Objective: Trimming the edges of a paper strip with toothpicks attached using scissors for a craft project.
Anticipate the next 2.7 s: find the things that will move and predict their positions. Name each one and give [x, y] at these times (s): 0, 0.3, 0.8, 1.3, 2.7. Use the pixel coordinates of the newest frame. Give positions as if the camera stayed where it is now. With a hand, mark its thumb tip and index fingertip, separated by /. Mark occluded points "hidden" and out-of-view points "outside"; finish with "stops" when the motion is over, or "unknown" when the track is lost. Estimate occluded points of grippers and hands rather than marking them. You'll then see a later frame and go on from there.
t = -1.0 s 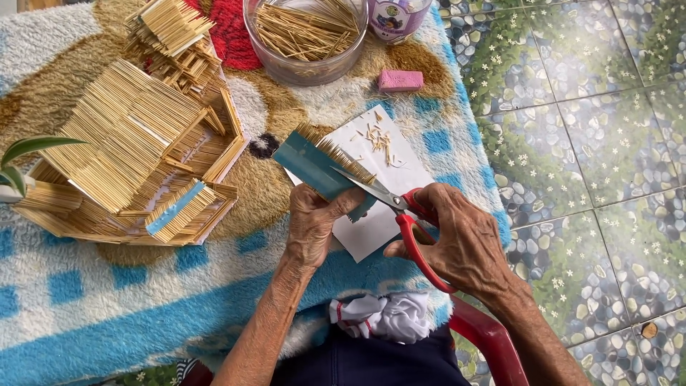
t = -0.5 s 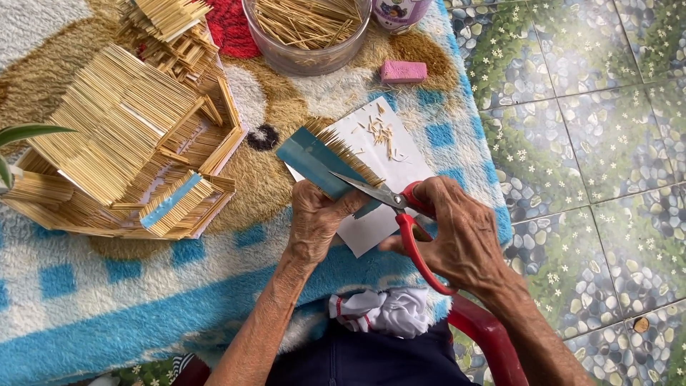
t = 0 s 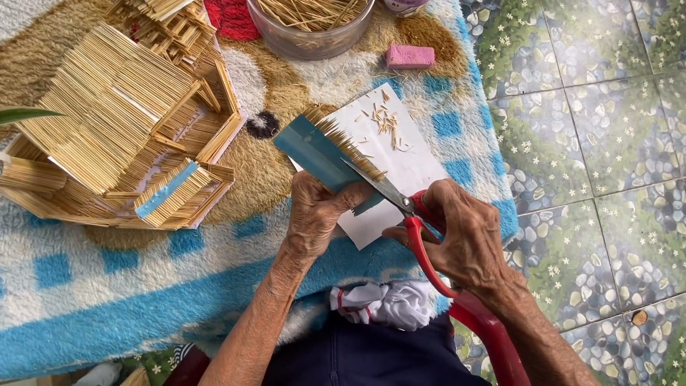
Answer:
red-handled scissors: [407, 205] [410, 202] [407, 203] [406, 202] [434, 185]
blue paper strip with toothpicks: [325, 155] [329, 152] [328, 154] [327, 151] [311, 151]
left hand: [377, 186]/[372, 186] [375, 183]/[367, 180] [374, 187]/[367, 184] [362, 174]/[368, 175] [353, 171]/[340, 191]
right hand: [398, 232]/[419, 215] [393, 231]/[422, 212] [386, 237]/[420, 212] [387, 230]/[418, 213] [414, 235]/[440, 187]

